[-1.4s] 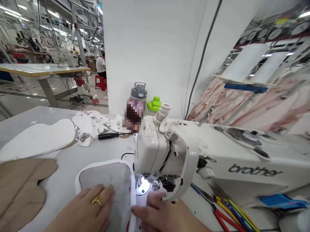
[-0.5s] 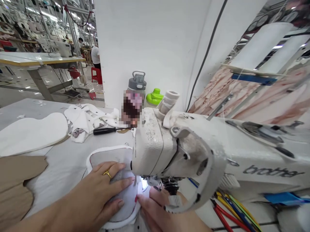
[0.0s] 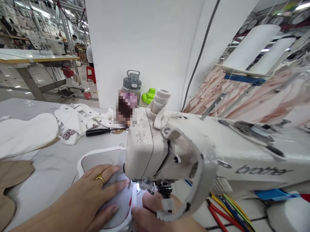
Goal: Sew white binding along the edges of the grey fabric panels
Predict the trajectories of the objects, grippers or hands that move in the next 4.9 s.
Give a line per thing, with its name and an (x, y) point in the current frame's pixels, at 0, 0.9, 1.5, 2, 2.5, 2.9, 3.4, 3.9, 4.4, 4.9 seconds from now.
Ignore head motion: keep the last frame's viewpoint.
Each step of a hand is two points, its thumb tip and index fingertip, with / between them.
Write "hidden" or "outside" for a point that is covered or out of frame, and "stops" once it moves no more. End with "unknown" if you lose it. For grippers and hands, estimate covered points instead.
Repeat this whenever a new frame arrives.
grey shaped panel template: (108, 180) (110, 176) (108, 172) (96, 169) (96, 174) (95, 178) (89, 188) (95, 191) (97, 184) (98, 172)
white shaped fabric piece: (108, 184) (110, 180) (108, 175) (95, 173) (96, 179) (94, 183) (88, 194) (94, 196) (96, 190) (97, 176)
left hand: (113, 201)/(127, 184) (114, 194)/(127, 179) (110, 190)/(127, 192) (114, 192)/(127, 177) (103, 193)/(122, 189) (102, 197)/(122, 186) (110, 206)/(125, 190) (106, 209)/(123, 194) (113, 215)/(123, 217) (108, 199)/(127, 207)
right hand: (132, 207)/(139, 214) (151, 185)/(142, 191) (133, 215)/(132, 199) (138, 211)/(130, 192) (136, 210)/(129, 189) (135, 209)/(130, 190) (137, 207)/(131, 196) (140, 204)/(133, 196) (138, 206)/(132, 194) (137, 212)/(132, 194)

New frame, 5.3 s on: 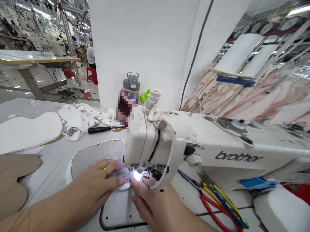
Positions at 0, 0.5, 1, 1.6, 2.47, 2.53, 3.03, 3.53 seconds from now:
grey shaped panel template: (98, 164) (93, 169) (98, 187) (107, 200) (111, 201) (112, 200) (112, 196) (108, 183)
white shaped fabric piece: (97, 168) (92, 173) (97, 190) (107, 201) (111, 202) (111, 201) (111, 198) (108, 186)
left hand: (113, 183)/(128, 183) (113, 178)/(122, 182) (115, 202)/(125, 185) (108, 194)/(124, 188) (127, 212)/(130, 189) (129, 215)/(130, 190) (116, 211)/(128, 189) (127, 218)/(128, 191)
right hand: (136, 196)/(129, 182) (136, 193)/(131, 183) (136, 193)/(132, 186) (138, 192)/(134, 185) (147, 196)/(138, 195) (146, 193)/(138, 192) (142, 191)/(133, 181) (143, 189)/(138, 190)

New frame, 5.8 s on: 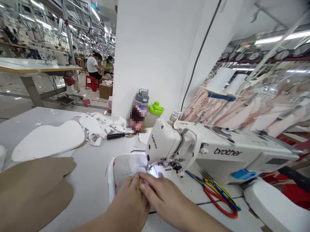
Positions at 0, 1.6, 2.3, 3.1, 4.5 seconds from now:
grey shaped panel template: (128, 175) (134, 167) (130, 163) (129, 158) (123, 180)
white shaped fabric piece: (126, 179) (135, 171) (131, 165) (130, 161) (124, 182)
left hand: (149, 208)/(151, 189) (136, 191)/(148, 181) (128, 186)/(147, 182) (128, 176)/(144, 171) (129, 187)/(139, 185)
right hand: (145, 185)/(138, 183) (164, 184)/(160, 189) (162, 188)/(155, 187) (160, 183)/(151, 180) (159, 190)/(151, 186)

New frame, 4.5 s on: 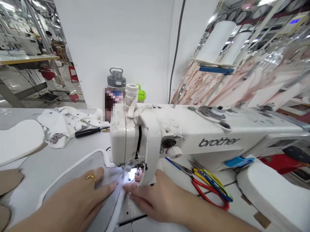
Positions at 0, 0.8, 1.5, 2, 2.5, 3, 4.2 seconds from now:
grey shaped panel template: (90, 187) (89, 191) (91, 175) (87, 173) (87, 181) (87, 190) (94, 193)
white shaped fabric piece: (89, 190) (88, 195) (90, 178) (85, 177) (83, 187) (86, 193) (92, 197)
left hand: (96, 195)/(115, 187) (101, 207)/(121, 190) (109, 189)/(118, 188) (110, 183)/(122, 175) unknown
right hand: (132, 195)/(126, 188) (133, 194)/(127, 189) (133, 191)/(126, 184) (133, 186)/(126, 181) (133, 188)/(129, 181) (133, 191)/(126, 183) (134, 186)/(127, 183)

